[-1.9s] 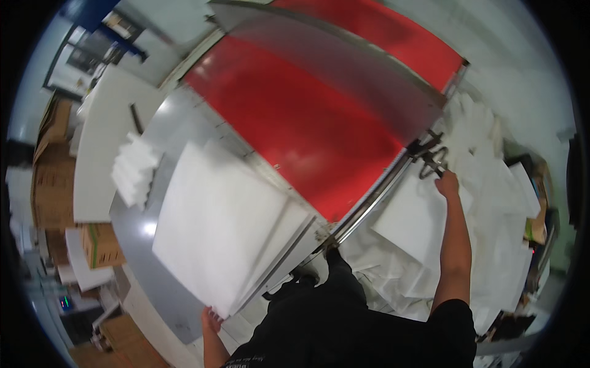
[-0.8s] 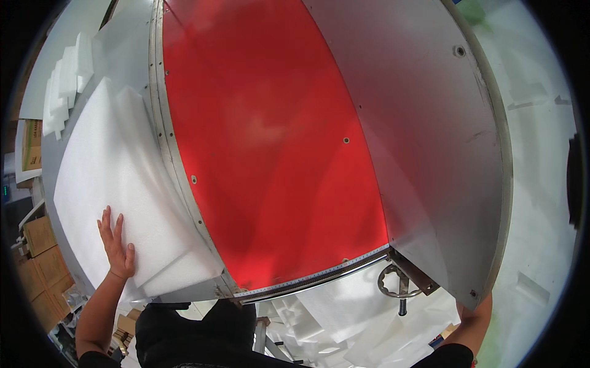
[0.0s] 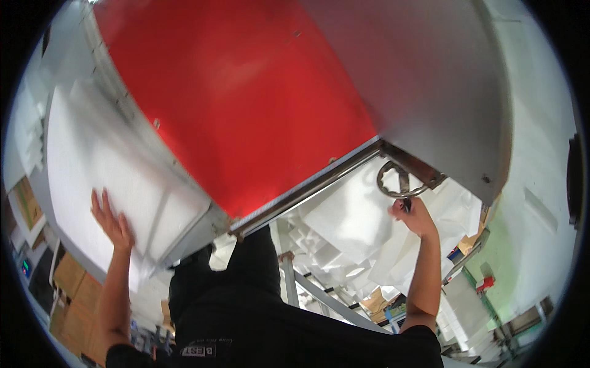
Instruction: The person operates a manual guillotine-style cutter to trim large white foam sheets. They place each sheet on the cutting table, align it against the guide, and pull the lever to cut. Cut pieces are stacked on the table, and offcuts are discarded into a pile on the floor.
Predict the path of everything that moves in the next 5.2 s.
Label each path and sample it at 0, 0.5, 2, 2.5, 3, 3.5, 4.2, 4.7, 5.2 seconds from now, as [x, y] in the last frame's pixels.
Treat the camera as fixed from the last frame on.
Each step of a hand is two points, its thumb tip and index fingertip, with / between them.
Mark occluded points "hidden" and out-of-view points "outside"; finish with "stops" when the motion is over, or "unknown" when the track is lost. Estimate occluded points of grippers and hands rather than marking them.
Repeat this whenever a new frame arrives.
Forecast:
metal handwheel with black handle: [402, 179] [395, 174] [401, 163] [398, 169] [397, 171] [395, 172] [403, 177] stops
right hand: [393, 214]/[397, 211] [399, 174]/[403, 169] [402, 187]/[404, 190] [396, 191]/[396, 196] [393, 192]/[398, 197] [389, 195]/[394, 196] [462, 152]/[468, 145] [457, 139]/[460, 118] [463, 122]/[463, 101]

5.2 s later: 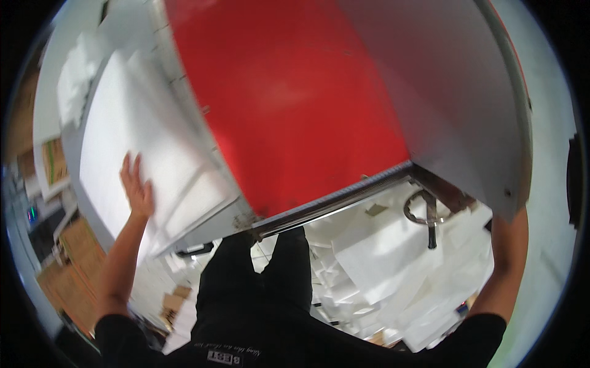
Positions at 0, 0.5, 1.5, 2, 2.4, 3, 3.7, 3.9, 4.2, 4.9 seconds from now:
stack of white foam sheets: [143, 152] [158, 154] [243, 98] [250, 91] [244, 86] [244, 84] [255, 86] [247, 87] [250, 93] [248, 84]
left hand: [149, 180]/[138, 156] [115, 206]/[103, 212] [162, 153]/[159, 135] [147, 136]/[144, 119] [163, 40]/[166, 24] [176, 42]/[184, 27] [187, 153]/[179, 125] [198, 169]/[189, 139] [199, 166]/[190, 136] [195, 168]/[186, 140]
right hand: [491, 155]/[492, 135] [537, 222]/[543, 215] [240, 289]/[246, 281] [265, 246]/[280, 230] [266, 187]/[308, 182] [283, 176]/[311, 180] [281, 157]/[310, 160] [284, 153]/[314, 157] [277, 193]/[306, 185] [267, 228]/[273, 225]

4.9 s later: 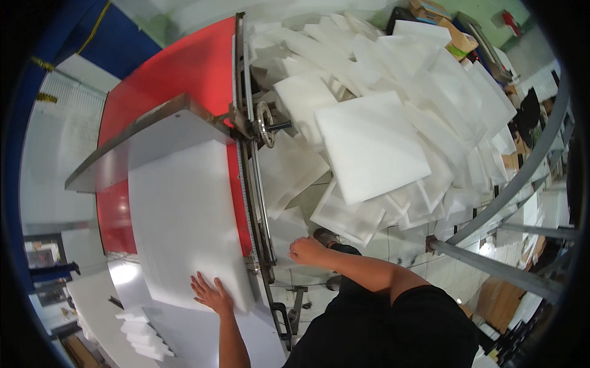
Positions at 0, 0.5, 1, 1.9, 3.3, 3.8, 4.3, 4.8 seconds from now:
left hand: [215, 279]/[197, 274] [215, 277]/[196, 271] [214, 276]/[196, 271] [218, 276]/[200, 272] [421, 308]/[418, 309] [430, 290]/[428, 291] [437, 290]/[436, 289] [456, 317]/[455, 315]
right hand: [291, 256]/[294, 251] [290, 276]/[290, 267] [305, 299]/[303, 290] [369, 237]/[370, 232] [310, 273]/[304, 273] [331, 279]/[314, 275] [355, 236]/[342, 234] [375, 319]/[370, 319]

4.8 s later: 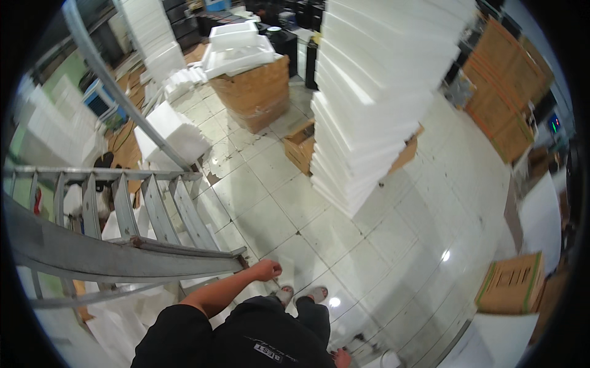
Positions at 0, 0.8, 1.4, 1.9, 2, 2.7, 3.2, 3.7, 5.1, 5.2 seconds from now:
pair of white foam sheets: [161, 127] [161, 127] [161, 127] [161, 127] [161, 127] [156, 135] [166, 78] [259, 30] outside outside
left hand: [280, 274]/[280, 270] [149, 53]/[162, 47] [142, 44]/[148, 40] [142, 52]/[146, 50] [142, 55]/[146, 54] [146, 80]/[151, 78] [144, 51]/[151, 46] [159, 17]/[170, 10] [422, 337]/[450, 342] [431, 335]/[446, 343]
right hand: [329, 353]/[334, 349] [355, 176]/[356, 178] [268, 144]/[271, 144] [206, 122]/[208, 122] [203, 124]/[206, 124] [171, 131]/[182, 132] [175, 72]/[183, 64] [217, 88]/[238, 82] outside outside

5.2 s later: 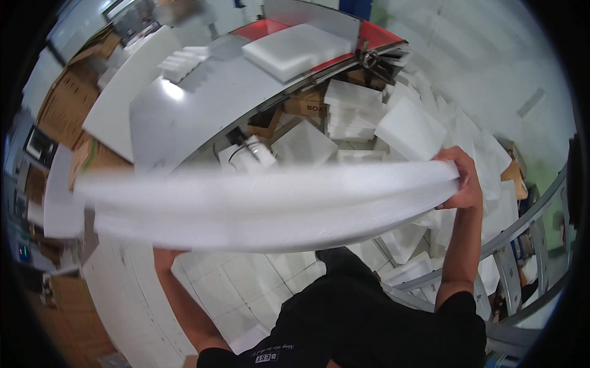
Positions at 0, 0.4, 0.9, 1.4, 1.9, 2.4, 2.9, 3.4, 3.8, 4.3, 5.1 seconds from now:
pair of white foam sheets: [277, 204] [268, 34] outside [270, 17] [295, 31] [308, 21] [308, 18] [285, 24] [276, 21] [284, 22] [289, 40]
red and grey sliding cutter table: [258, 60] [258, 60] [258, 60] [258, 60] [258, 60] [258, 60] [258, 60] [265, 46] [261, 48] [262, 35] [277, 74]
left hand: [186, 246]/[167, 222] [158, 197]/[159, 188] [168, 80]/[156, 79] [232, 74]/[221, 74] [251, 62]/[255, 69] [245, 58]/[253, 62] [247, 58]/[253, 59] [245, 71]/[247, 75] [258, 59]/[249, 62] [260, 57]/[255, 54] [258, 54]/[252, 52]
right hand: [438, 203]/[438, 159] outside outside [313, 31]/[321, 26] [332, 53]/[342, 49] [307, 52]/[312, 47] [309, 51]/[314, 47] [281, 44]/[281, 38] [285, 46]/[284, 39] [287, 44]/[285, 38] [275, 122]/[268, 116]

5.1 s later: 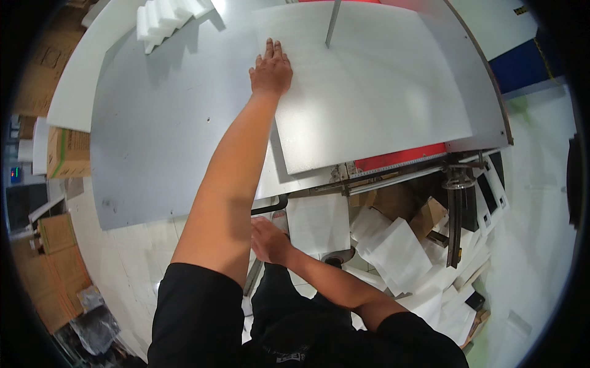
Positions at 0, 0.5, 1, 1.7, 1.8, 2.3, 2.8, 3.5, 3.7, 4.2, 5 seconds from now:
stack of white foam sheets: [364, 106] [360, 110] [354, 129] [350, 137] [349, 136] [348, 135] [349, 120] [376, 159] [387, 194] [397, 280] [359, 353]
pair of white foam sheets: [364, 81] [359, 88] [355, 96] [359, 97] [358, 97] [358, 98] [348, 95] [377, 142] [389, 180] [400, 271] [362, 351]
red and grey sliding cutter table: [318, 87] [318, 89] [312, 99] [311, 99] [312, 100] [318, 101] [298, 104] [328, 147] [340, 175] [363, 292] [318, 345]
left hand: [284, 57]/[276, 43] [287, 60]/[280, 44] [282, 62]/[275, 47] [277, 60]/[270, 46] [275, 58]/[268, 44] [279, 58]/[272, 45] [283, 73]/[275, 58] [307, 124]/[298, 105] [311, 159]/[299, 138] [315, 268]/[307, 252] [320, 357]/[323, 344]
right hand: [255, 239]/[248, 224] [253, 218]/[253, 211] [254, 221]/[255, 219] [253, 216]/[254, 214] [252, 217]/[252, 214] [256, 215]/[256, 213] [261, 225]/[261, 218] [272, 262]/[271, 256] [278, 279]/[278, 275] [299, 336]/[298, 330] [387, 356]/[385, 346]

